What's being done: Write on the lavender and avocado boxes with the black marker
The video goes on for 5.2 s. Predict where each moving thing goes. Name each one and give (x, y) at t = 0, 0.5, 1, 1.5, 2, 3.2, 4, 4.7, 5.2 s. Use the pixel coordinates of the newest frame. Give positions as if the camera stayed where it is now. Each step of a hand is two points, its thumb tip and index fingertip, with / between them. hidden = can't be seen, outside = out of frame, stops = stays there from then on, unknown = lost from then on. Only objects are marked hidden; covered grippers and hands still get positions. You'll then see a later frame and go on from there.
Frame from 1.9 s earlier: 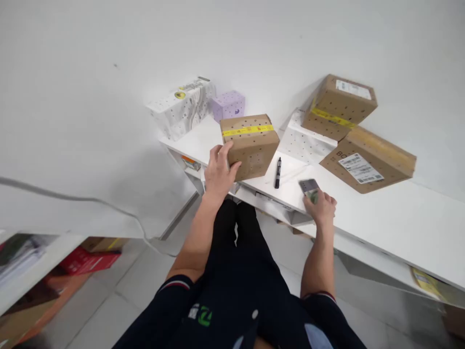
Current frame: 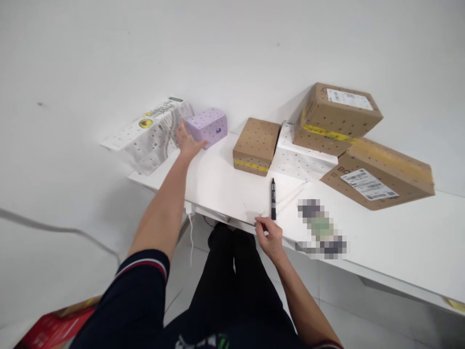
lavender dotted box: (207, 128) (206, 141) (243, 217) (249, 220) (235, 217) (241, 204) (241, 201) (239, 211) (243, 210)
left hand: (207, 144)/(179, 120) (208, 155)/(192, 140) (235, 237)/(216, 208) (241, 239)/(215, 209) (237, 221)/(200, 192) (236, 223)/(227, 200) (207, 212)/(209, 206) (225, 243)/(205, 209) (237, 240)/(206, 209)
right hand: (259, 223)/(255, 220) (260, 222)/(255, 220) (267, 218)/(269, 214) (268, 220)/(273, 201) (263, 220)/(262, 206) (264, 223)/(263, 220) (268, 222)/(266, 228) (268, 223)/(259, 211) (267, 222)/(263, 208)

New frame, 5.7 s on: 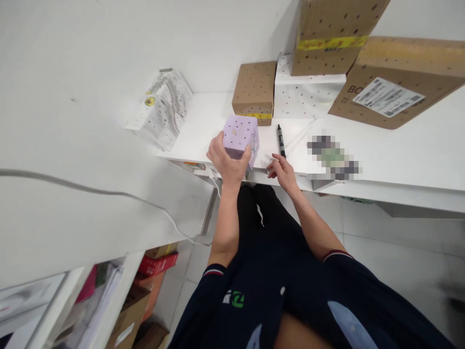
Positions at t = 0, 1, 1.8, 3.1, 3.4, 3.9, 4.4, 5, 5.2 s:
lavender dotted box: (241, 141) (249, 142) (257, 150) (255, 140) stops
black marker: (280, 141) (280, 141) (280, 141) (279, 113) (272, 121) (265, 120) (263, 121) (267, 119) (283, 116)
left hand: (250, 147)/(223, 131) (258, 167)/(237, 144) (270, 171)/(256, 155) (278, 156)/(266, 143) (278, 157)/(265, 141) (278, 156)/(267, 145) stops
right hand: (273, 158)/(271, 156) (266, 163)/(263, 154) (279, 143)/(272, 137) (258, 111)/(264, 118) (252, 121)/(252, 120) (248, 124)/(250, 128) (247, 125)/(250, 130) (249, 122)/(253, 126) (267, 106)/(267, 110)

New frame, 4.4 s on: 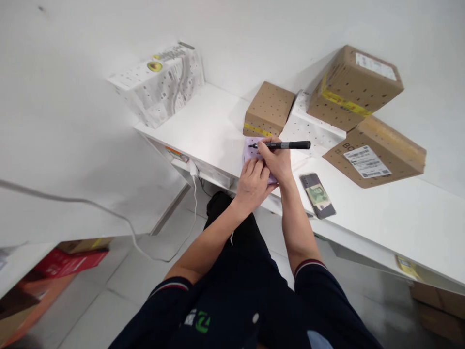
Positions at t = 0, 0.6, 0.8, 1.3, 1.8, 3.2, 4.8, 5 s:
smartphone with banknote in its case: (318, 195) (318, 195) (318, 195) (318, 195) (316, 194) hidden hidden (298, 173)
black marker: (280, 145) (286, 145) (300, 149) (281, 163) (271, 164) stops
right hand: (259, 142)/(260, 147) (263, 139)/(265, 144) (285, 133)/(282, 135) (281, 163)/(277, 152) (315, 189)/(331, 180) unknown

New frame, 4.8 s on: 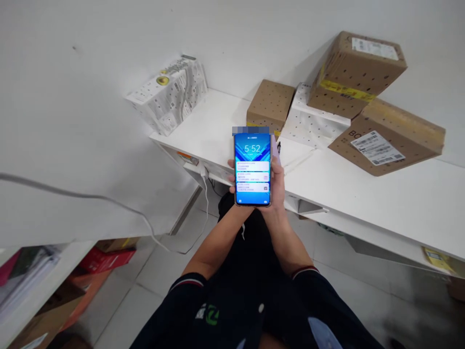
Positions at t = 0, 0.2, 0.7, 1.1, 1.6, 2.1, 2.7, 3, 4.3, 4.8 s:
smartphone with banknote in its case: hidden (297, 162) (315, 170) (312, 169) (319, 175) stops
lavender dotted box: (274, 150) (274, 150) (274, 150) (257, 153) (245, 126) (279, 82) stops
white Super Meal avocado box: (156, 104) (156, 104) (156, 104) (156, 104) (156, 104) (156, 104) (157, 103) (164, 106) (241, 163) (242, 170)

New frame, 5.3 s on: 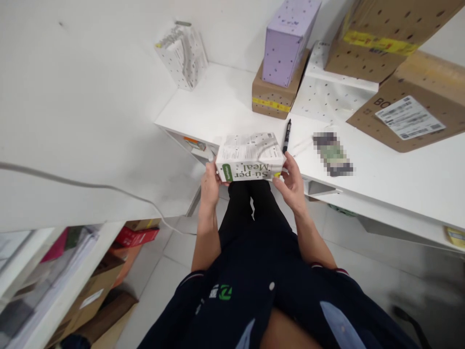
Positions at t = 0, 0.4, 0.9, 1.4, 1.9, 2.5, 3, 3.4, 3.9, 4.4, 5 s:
black marker: (287, 137) (287, 137) (287, 137) (287, 137) (287, 137) (287, 133) (329, 127) (283, 130) (286, 127) (285, 127) (335, 138)
white Super Meal avocado box: (250, 158) (253, 156) (255, 136) (256, 140) (256, 138) (257, 138) (261, 132) stops
left hand: (206, 163)/(225, 157) (202, 163)/(217, 151) (229, 159)/(226, 147) (240, 163)/(223, 141) (246, 164)/(230, 143) (248, 161)/(240, 148) (257, 159)/(250, 146) (263, 156)/(257, 145) stops
right hand: (273, 179)/(285, 153) (281, 171)/(298, 140) (275, 151)/(279, 135) (275, 150)/(284, 130) (277, 147)/(280, 139) (289, 139)/(281, 135) (313, 122)/(318, 117) (269, 125)/(269, 124) (268, 128)/(270, 137) (267, 129)/(270, 137) (317, 125)/(312, 123)

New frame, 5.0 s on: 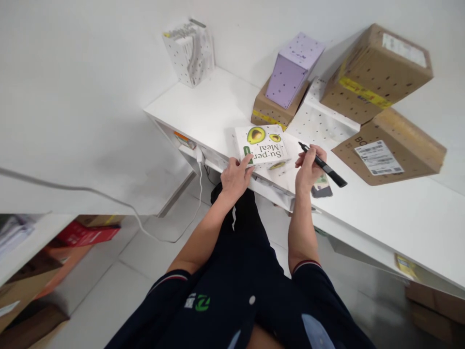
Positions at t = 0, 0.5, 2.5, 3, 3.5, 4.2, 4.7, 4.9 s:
smartphone with banknote in its case: (321, 184) (321, 184) (248, 188) (248, 188) (271, 182) (321, 181) (325, 187) (325, 187)
black marker: (323, 165) (286, 169) (284, 176) stops
white Super Meal avocado box: (262, 146) (262, 146) (262, 146) (262, 146) (262, 146) (263, 150) (232, 120) (225, 96)
right hand: (309, 149)/(305, 146) (297, 164)/(293, 152) (264, 182)/(239, 183) (263, 181)/(237, 180) (284, 180)/(264, 175) (313, 184)/(326, 177) (280, 170)/(279, 163) (254, 160)/(252, 156)

